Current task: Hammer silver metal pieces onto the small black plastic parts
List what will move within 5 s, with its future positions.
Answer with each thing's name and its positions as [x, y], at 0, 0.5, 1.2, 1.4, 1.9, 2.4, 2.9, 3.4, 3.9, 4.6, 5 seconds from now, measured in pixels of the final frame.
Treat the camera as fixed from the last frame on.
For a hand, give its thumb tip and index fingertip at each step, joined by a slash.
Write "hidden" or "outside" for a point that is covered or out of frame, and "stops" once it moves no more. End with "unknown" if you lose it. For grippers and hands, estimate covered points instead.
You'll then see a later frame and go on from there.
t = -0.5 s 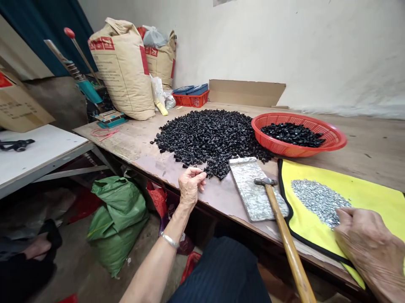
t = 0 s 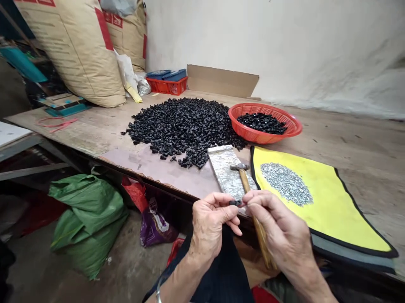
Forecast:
small black plastic part: [235, 203] [227, 209] [231, 217] [228, 218] [227, 218] [222, 215] [219, 216] [218, 219] stops
tiny silver metal piece: hidden hidden hidden hidden [229, 216] [227, 214] hidden hidden hidden [221, 218] [223, 215]
left hand: [242, 206]/[236, 202] [233, 211]/[228, 210] [235, 221]/[232, 220] [234, 223]/[230, 221] [232, 220]/[229, 219] [226, 217]/[223, 216] [225, 220]/[222, 220] [223, 222]/[219, 220] stops
right hand: [255, 204]/[251, 212] [237, 206]/[234, 206] [234, 215]/[234, 217] [232, 215]/[235, 219] [231, 214]/[233, 220] [229, 210]/[229, 217] [222, 214]/[225, 220] [222, 217]/[224, 220] [222, 217]/[222, 220] [225, 214]/[221, 216] [221, 219]/[221, 214]

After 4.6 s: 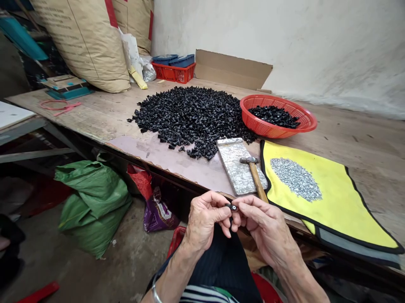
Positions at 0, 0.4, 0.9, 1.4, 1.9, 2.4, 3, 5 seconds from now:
small black plastic part: [232, 207] [230, 208] [230, 210] [240, 197] [232, 175] stops
tiny silver metal piece: [234, 208] [237, 205] [240, 201] [243, 198] [235, 175] [232, 175] stops
left hand: [234, 210]/[230, 208] [233, 210]/[231, 209] [236, 211]/[231, 210] [247, 198]/[240, 199] [235, 177]/[230, 175] [235, 177]/[229, 175] [233, 178]/[230, 176] [231, 182]/[229, 177]
right hand: [239, 204]/[234, 206] [235, 208]/[233, 204] [235, 211]/[235, 212] [250, 196]/[245, 194] [257, 196]/[261, 195] [264, 203]/[262, 201] [269, 205]/[266, 193] unknown

